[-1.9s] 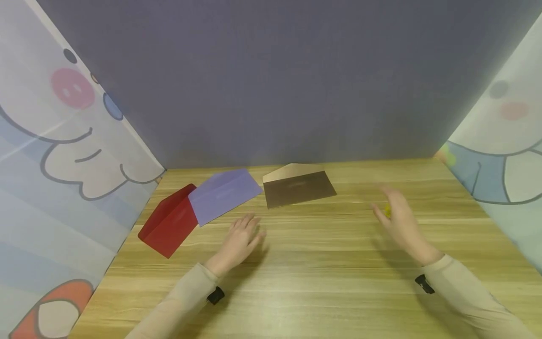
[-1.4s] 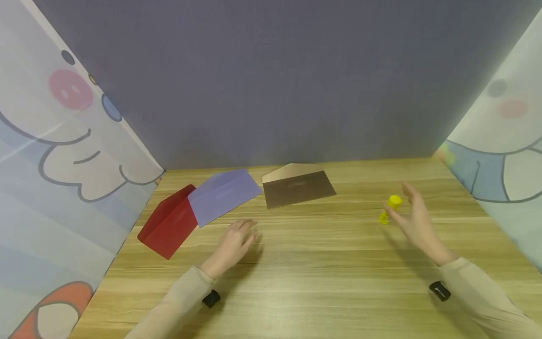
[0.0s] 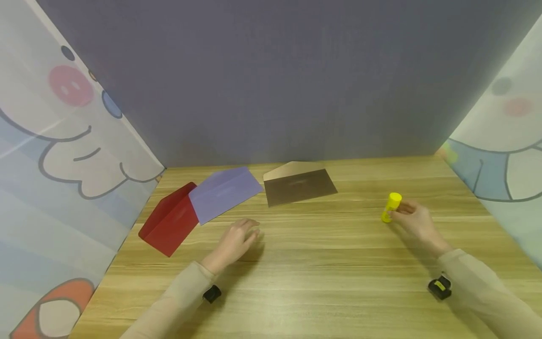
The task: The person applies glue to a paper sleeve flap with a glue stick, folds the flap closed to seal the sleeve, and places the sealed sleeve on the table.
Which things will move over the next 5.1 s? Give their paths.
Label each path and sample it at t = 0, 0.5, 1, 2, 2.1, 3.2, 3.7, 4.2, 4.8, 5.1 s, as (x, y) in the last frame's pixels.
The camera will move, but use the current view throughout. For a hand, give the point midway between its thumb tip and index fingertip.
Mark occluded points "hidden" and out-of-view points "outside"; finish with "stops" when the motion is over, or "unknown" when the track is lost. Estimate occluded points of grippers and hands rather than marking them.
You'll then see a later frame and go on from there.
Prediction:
yellow glue stick: (390, 211) (381, 205) (359, 205) (333, 226) (332, 226) (331, 229) (338, 227) (345, 226) (349, 225) (350, 223)
yellow glue stick cap: (395, 199) (380, 191) (347, 196) (312, 224) (312, 225) hidden (285, 224) (263, 222) (240, 227) (230, 233)
left hand: (257, 231) (258, 227) (270, 221) (300, 225) (303, 227) unknown
right hand: (397, 209) (387, 201) (361, 208) (327, 231) (326, 232) (330, 235) (338, 233) (344, 232) (349, 229) (352, 228)

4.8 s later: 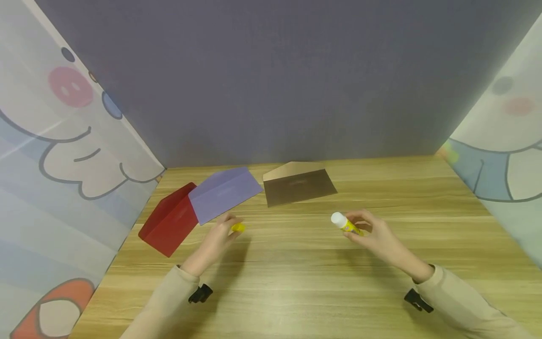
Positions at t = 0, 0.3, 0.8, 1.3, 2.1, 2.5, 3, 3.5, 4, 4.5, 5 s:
yellow glue stick: (347, 225) (348, 224) (350, 226) (351, 226) (349, 227) (347, 226) (342, 222) (336, 221) (330, 221) stops
yellow glue stick cap: (238, 227) (228, 233) (220, 242) (218, 246) stops
left hand: (238, 230) (226, 236) (217, 246) (215, 252) (222, 248) (234, 237) (264, 234) (291, 234) (305, 234) (315, 238) (316, 240)
right hand: (348, 230) (350, 228) (353, 227) (353, 227) (352, 228) (350, 225) (345, 222) (342, 217) (335, 218) (333, 217) (329, 220)

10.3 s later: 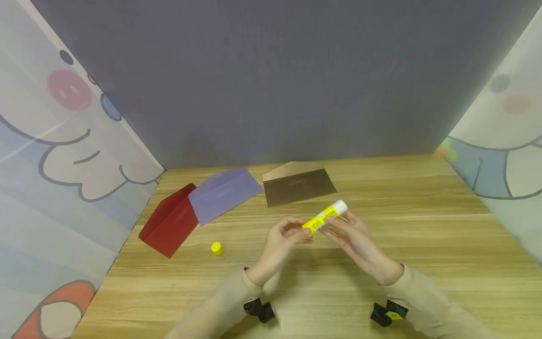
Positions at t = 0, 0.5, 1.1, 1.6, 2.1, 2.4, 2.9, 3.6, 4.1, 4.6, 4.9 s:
yellow glue stick: (324, 218) (324, 219) (322, 220) (322, 221) (323, 222) (324, 222) (331, 218) (349, 221) (356, 219) (360, 218) (361, 218)
left hand: (309, 231) (311, 235) (310, 236) (309, 240) (310, 239) (309, 239) (312, 240) (293, 216) (288, 198) stops

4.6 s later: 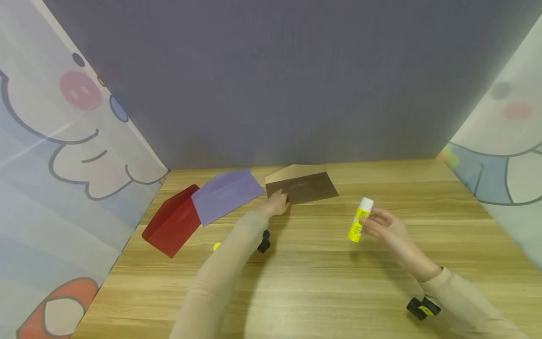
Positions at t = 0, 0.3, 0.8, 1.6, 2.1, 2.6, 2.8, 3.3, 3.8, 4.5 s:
yellow glue stick: (361, 220) (361, 220) (362, 219) (363, 219) (363, 219) (362, 220) (361, 220) (359, 220) (349, 221) (340, 211)
brown paper envelope: (301, 186) (302, 187) (307, 192) (317, 219) (319, 230) (319, 235) stops
left hand: (288, 201) (290, 204) (295, 212) (298, 240) (298, 251) (298, 259) (299, 259) (295, 250) stops
right hand: (368, 219) (369, 219) (369, 218) (371, 219) (371, 219) (370, 219) (370, 219) (363, 216) (349, 221) (342, 212)

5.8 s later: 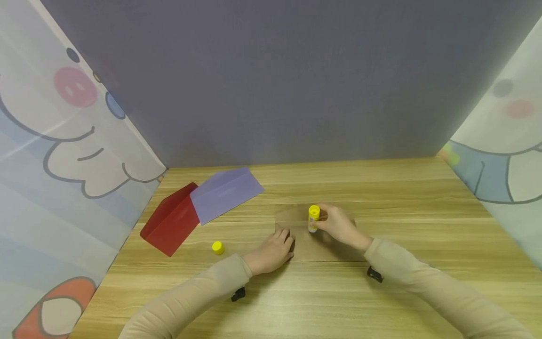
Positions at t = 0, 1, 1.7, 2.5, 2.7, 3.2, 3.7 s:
yellow glue stick: (313, 219) (310, 223) (324, 223) (322, 222) (318, 222) (308, 223) (316, 223)
right hand: (311, 222) (308, 227) (322, 227) (320, 227) (316, 226) (307, 228) (313, 228)

